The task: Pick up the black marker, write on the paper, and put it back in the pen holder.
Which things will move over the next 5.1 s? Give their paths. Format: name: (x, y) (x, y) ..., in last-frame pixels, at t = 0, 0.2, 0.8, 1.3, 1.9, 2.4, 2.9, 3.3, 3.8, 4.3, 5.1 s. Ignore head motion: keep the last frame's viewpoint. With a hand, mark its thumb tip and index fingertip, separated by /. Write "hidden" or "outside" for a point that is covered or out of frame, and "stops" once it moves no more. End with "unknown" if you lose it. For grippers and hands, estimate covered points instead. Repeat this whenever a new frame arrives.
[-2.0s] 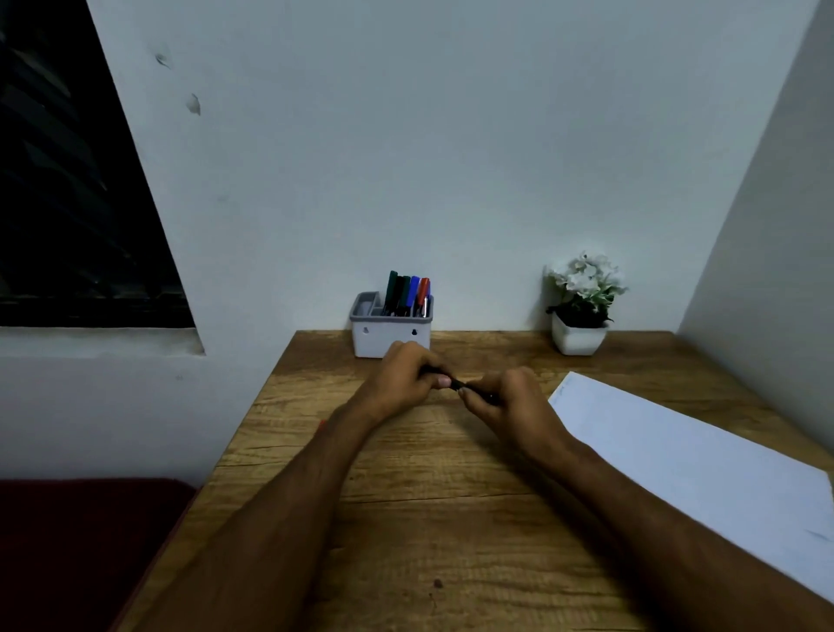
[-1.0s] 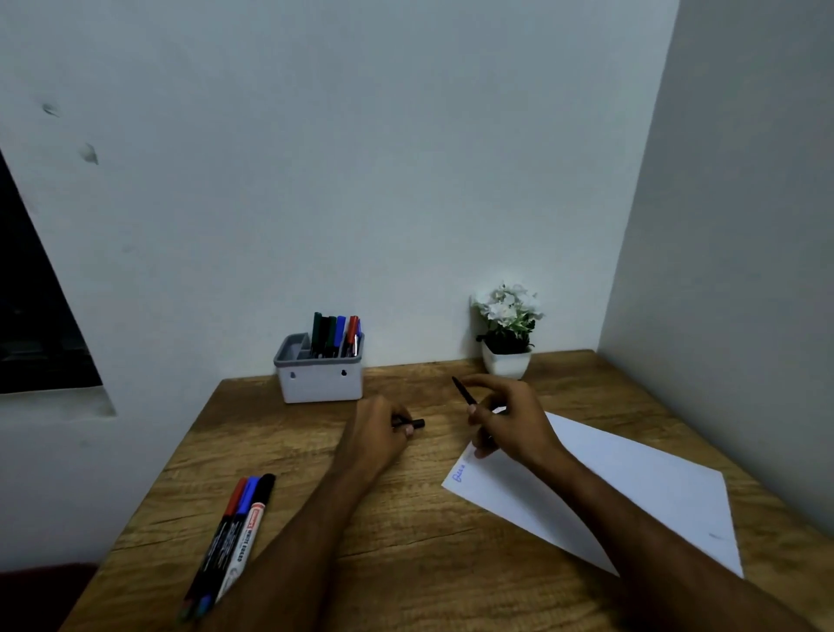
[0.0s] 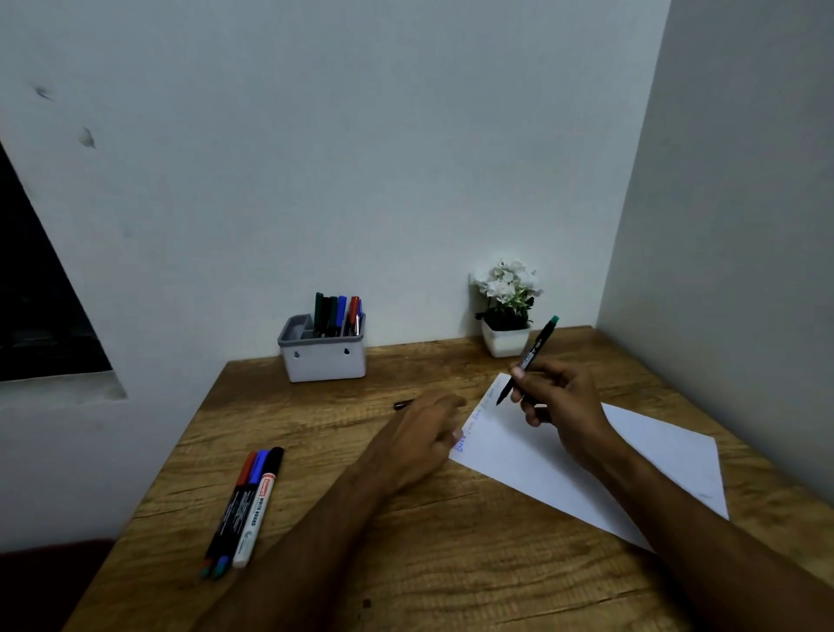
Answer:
black marker: (528, 360) (528, 382) (516, 412) (507, 416) (507, 417) (507, 414) (510, 414) (511, 411) (515, 390) stops
slim black marker cap: (403, 404) (403, 404) (403, 404) (403, 404) (403, 404) (403, 404) (403, 404) (403, 404) (410, 401) (417, 398) (440, 394)
left hand: (459, 424)/(465, 393) (465, 445)/(467, 411) (462, 453)/(468, 407) (463, 457)/(470, 406) (464, 456)/(471, 405) (463, 455)/(471, 406) (463, 456)/(471, 406) (465, 457)/(471, 405) (445, 428)/(454, 400) (417, 401)/(425, 393) (444, 399)/(454, 382)
right hand: (515, 370)/(508, 376) (511, 389)/(507, 392) (478, 431)/(474, 428) (472, 436)/(477, 445) (474, 439)/(473, 448) (473, 437)/(473, 444) (480, 434)/(475, 441) (482, 431)/(478, 440) (483, 406)/(476, 408) (473, 393)/(474, 395) (484, 383)/(480, 386)

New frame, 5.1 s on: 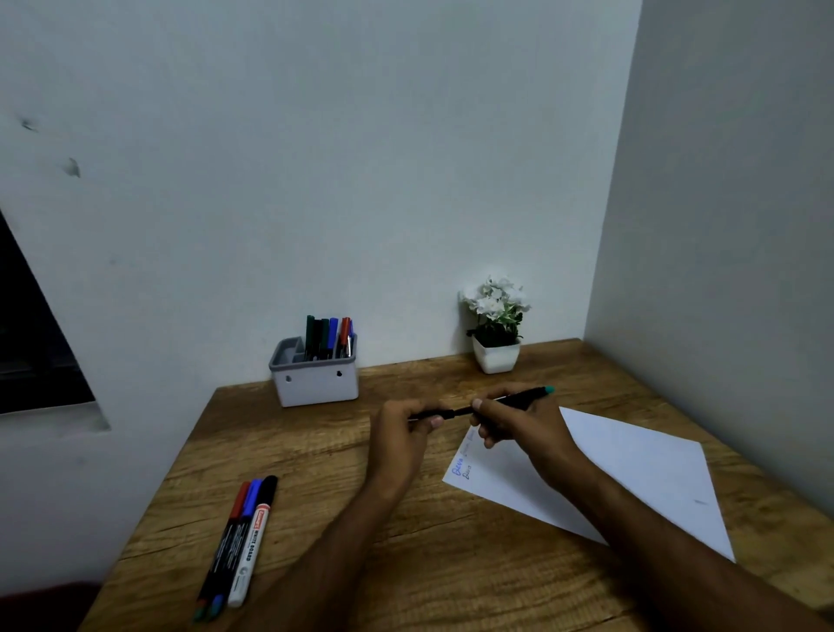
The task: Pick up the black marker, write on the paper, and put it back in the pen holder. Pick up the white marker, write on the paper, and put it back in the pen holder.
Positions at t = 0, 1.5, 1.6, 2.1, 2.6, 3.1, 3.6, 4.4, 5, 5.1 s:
black marker: (506, 403) (350, 399) (334, 397) (259, 315) (273, 352) (277, 362) stops
slim black marker cap: (435, 414) (331, 368) (318, 361) (249, 282) (267, 337) (269, 352) stops
white marker: (253, 541) (253, 541) (253, 541) (253, 541) (253, 541) (253, 541) (253, 541) (325, 459) (364, 434) (373, 430)
wide black cap of white marker: (267, 490) (267, 490) (267, 490) (267, 490) (267, 490) (267, 490) (277, 474) (294, 449) (343, 430) (350, 425)
left hand: (438, 418)/(448, 402) (346, 384)/(344, 371) (334, 375)/(328, 361) (259, 297)/(251, 286) (285, 351)/(273, 338) (272, 377)/(259, 364) (275, 465)/(291, 445) (309, 449)/(323, 444) (350, 434)/(362, 421) (359, 432)/(370, 418)
right hand: (478, 402)/(474, 405) (355, 415)/(353, 416) (340, 415)/(339, 414) (328, 415)/(325, 410) (332, 422)/(327, 419) (318, 434)/(315, 430) (266, 504)/(282, 507) (316, 459)/(322, 459) (357, 437)/(371, 469) (365, 433)/(379, 463)

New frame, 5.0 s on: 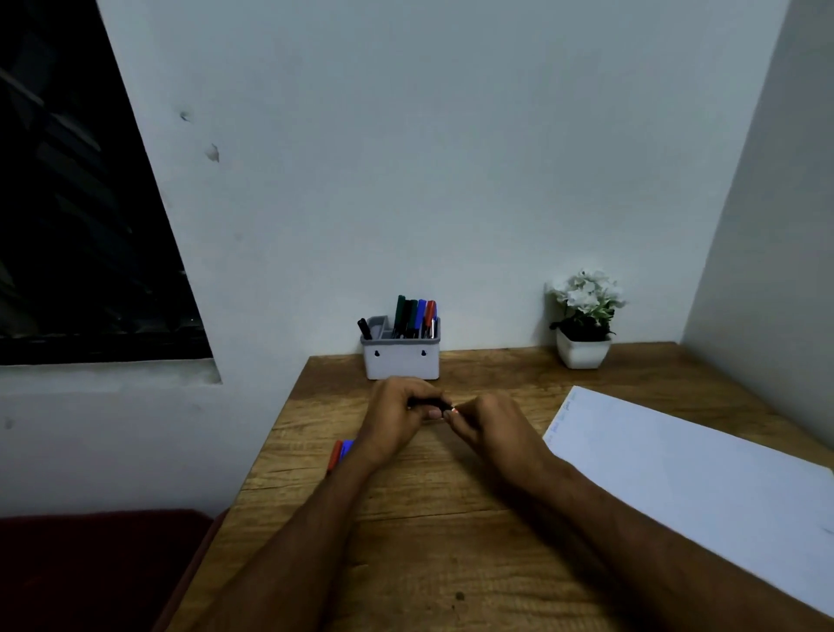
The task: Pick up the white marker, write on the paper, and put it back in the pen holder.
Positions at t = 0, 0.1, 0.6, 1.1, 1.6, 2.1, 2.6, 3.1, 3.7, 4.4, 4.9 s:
white marker: (453, 410) (461, 408) (507, 408) (558, 401) (590, 394) (608, 396) (591, 413) (588, 414) (591, 416) (592, 411) (592, 408)
wide black cap of white marker: (433, 404) (440, 401) (475, 396) (477, 409) (480, 412) stops
left hand: (437, 410)/(450, 398) (446, 409)/(457, 396) (485, 409)/(495, 396) (488, 420)/(492, 405) (495, 416)/(515, 397) (551, 462)/(537, 410) (548, 462)/(541, 414) stops
right hand: (445, 413)/(457, 444) (453, 410)/(467, 439) (493, 402)/(530, 425) (557, 399)/(553, 409) (589, 408)/(574, 377) (588, 405)/(584, 408) (572, 427)/(567, 427) (566, 430)/(562, 428) (569, 432)/(564, 436) (569, 427)/(569, 428) (569, 425)/(569, 426)

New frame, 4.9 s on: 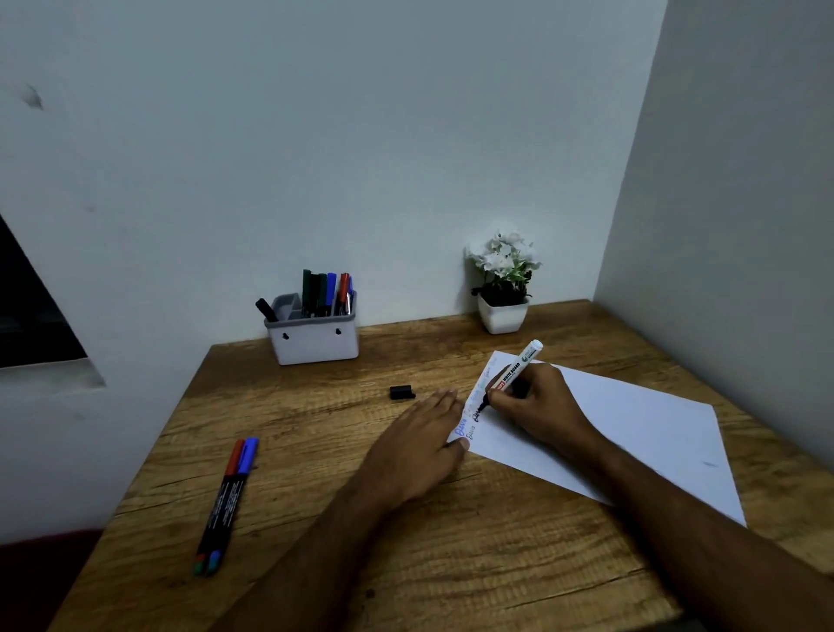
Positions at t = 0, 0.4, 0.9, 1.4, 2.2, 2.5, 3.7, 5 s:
white marker: (512, 373) (517, 369) (514, 352) (497, 356) (492, 343) (478, 340) (296, 351) (271, 311)
wide black cap of white marker: (401, 392) (401, 392) (401, 392) (402, 378) (443, 366) (430, 363) (292, 308) (264, 293)
left hand: (467, 432)/(464, 386) (467, 432)/(464, 388) (406, 388)/(401, 367) (407, 385)/(411, 369) (436, 372)/(450, 356) (433, 371)/(431, 350) (292, 322)/(284, 308) (267, 312)/(272, 292)
right hand: (488, 393)/(488, 394) (493, 387)/(492, 392) (488, 366)/(486, 375) (471, 362)/(471, 364) (467, 345)/(472, 360) (452, 343)/(454, 354) (301, 337)/(304, 323) (274, 309)/(286, 313)

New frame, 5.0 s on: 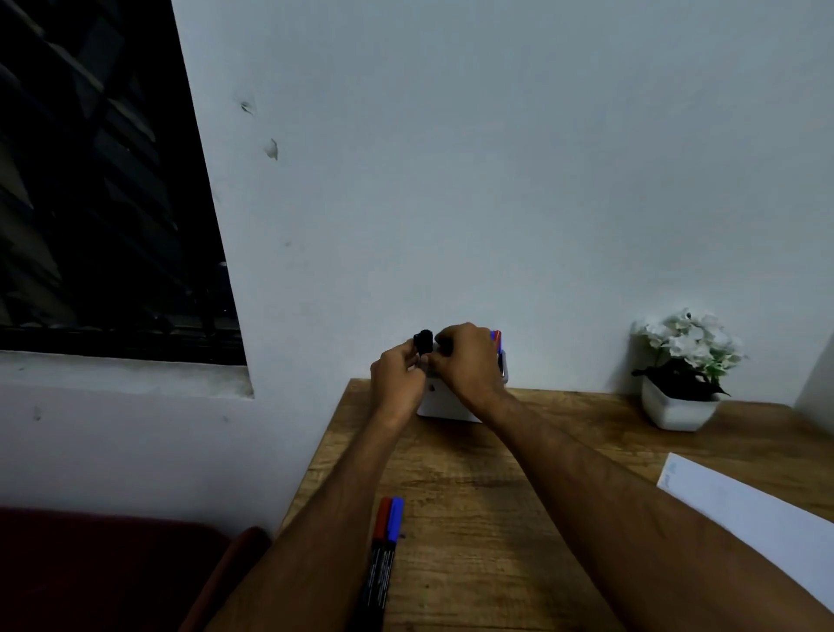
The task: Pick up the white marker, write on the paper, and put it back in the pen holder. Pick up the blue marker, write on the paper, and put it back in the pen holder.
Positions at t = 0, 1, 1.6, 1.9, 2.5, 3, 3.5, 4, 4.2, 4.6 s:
blue marker with black barrel: (384, 567) (384, 567) (422, 580) (458, 545) (577, 473) (634, 482) (700, 496) (788, 446) (785, 485) (748, 490)
blue marker cap: (395, 519) (395, 519) (408, 516) (425, 487) (545, 466) (542, 456) (564, 485) (573, 497) stops
left hand: (424, 362)/(429, 341) (391, 461)/(407, 440) (382, 510)/(401, 466) (397, 495)/(412, 458) (552, 471)/(557, 452) (546, 465)/(548, 444) (569, 489)/(570, 466) (657, 517)/(650, 471) (678, 551)/(658, 486) (676, 556)/(660, 488)
right hand: (429, 359)/(440, 365) (411, 494)/(414, 498) (403, 529)/(428, 517) (428, 504)/(444, 500) (558, 475)/(555, 475) (608, 477)/(622, 491) (684, 467)/(660, 454) (752, 454)/(737, 462) (733, 480)/(730, 486) (699, 507)/(691, 501)

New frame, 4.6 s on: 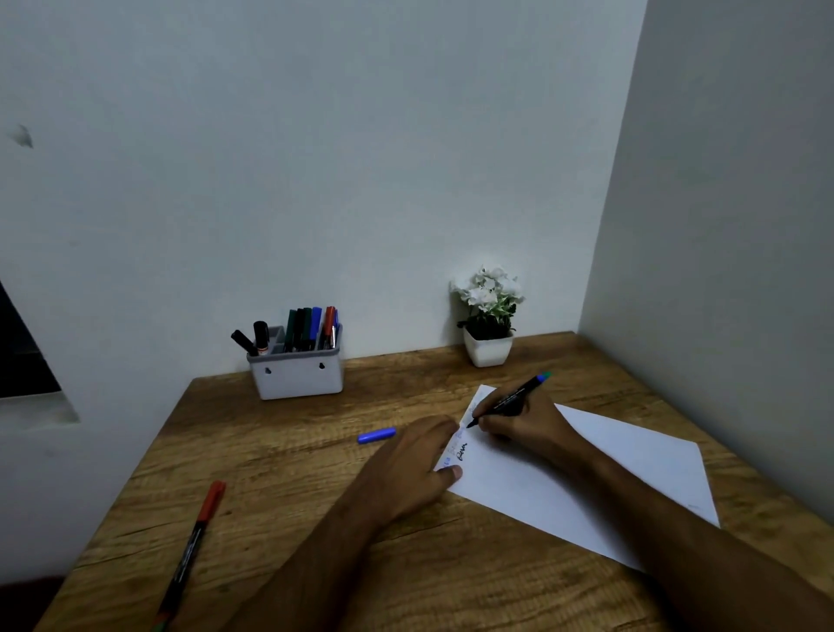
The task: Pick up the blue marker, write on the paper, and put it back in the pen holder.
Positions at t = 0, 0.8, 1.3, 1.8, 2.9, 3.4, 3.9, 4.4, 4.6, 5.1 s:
blue marker with black barrel: (511, 399) (504, 402) (507, 400) (508, 397) (484, 385) (464, 396) (458, 401) (435, 392) (400, 402) (374, 381)
blue marker cap: (377, 435) (377, 435) (377, 435) (377, 435) (384, 434) (377, 422) (407, 418) (390, 405) (362, 397) (359, 345)
left hand: (464, 462)/(458, 413) (464, 463)/(458, 414) (465, 463)/(459, 414) (464, 462)/(462, 415) (389, 434)/(388, 432) (372, 422)/(379, 407) (401, 416)/(410, 407) (388, 409)/(393, 387) (373, 404)/(372, 384) (337, 372)/(334, 354)
right hand: (485, 421)/(478, 417) (478, 427)/(474, 427) (478, 424)/(478, 424) (481, 419)/(481, 421) (456, 393)/(452, 393) (442, 398)/(435, 402) (427, 405)/(427, 408) (416, 390)/(416, 403) (416, 405)/(413, 398) (356, 373)/(362, 356)

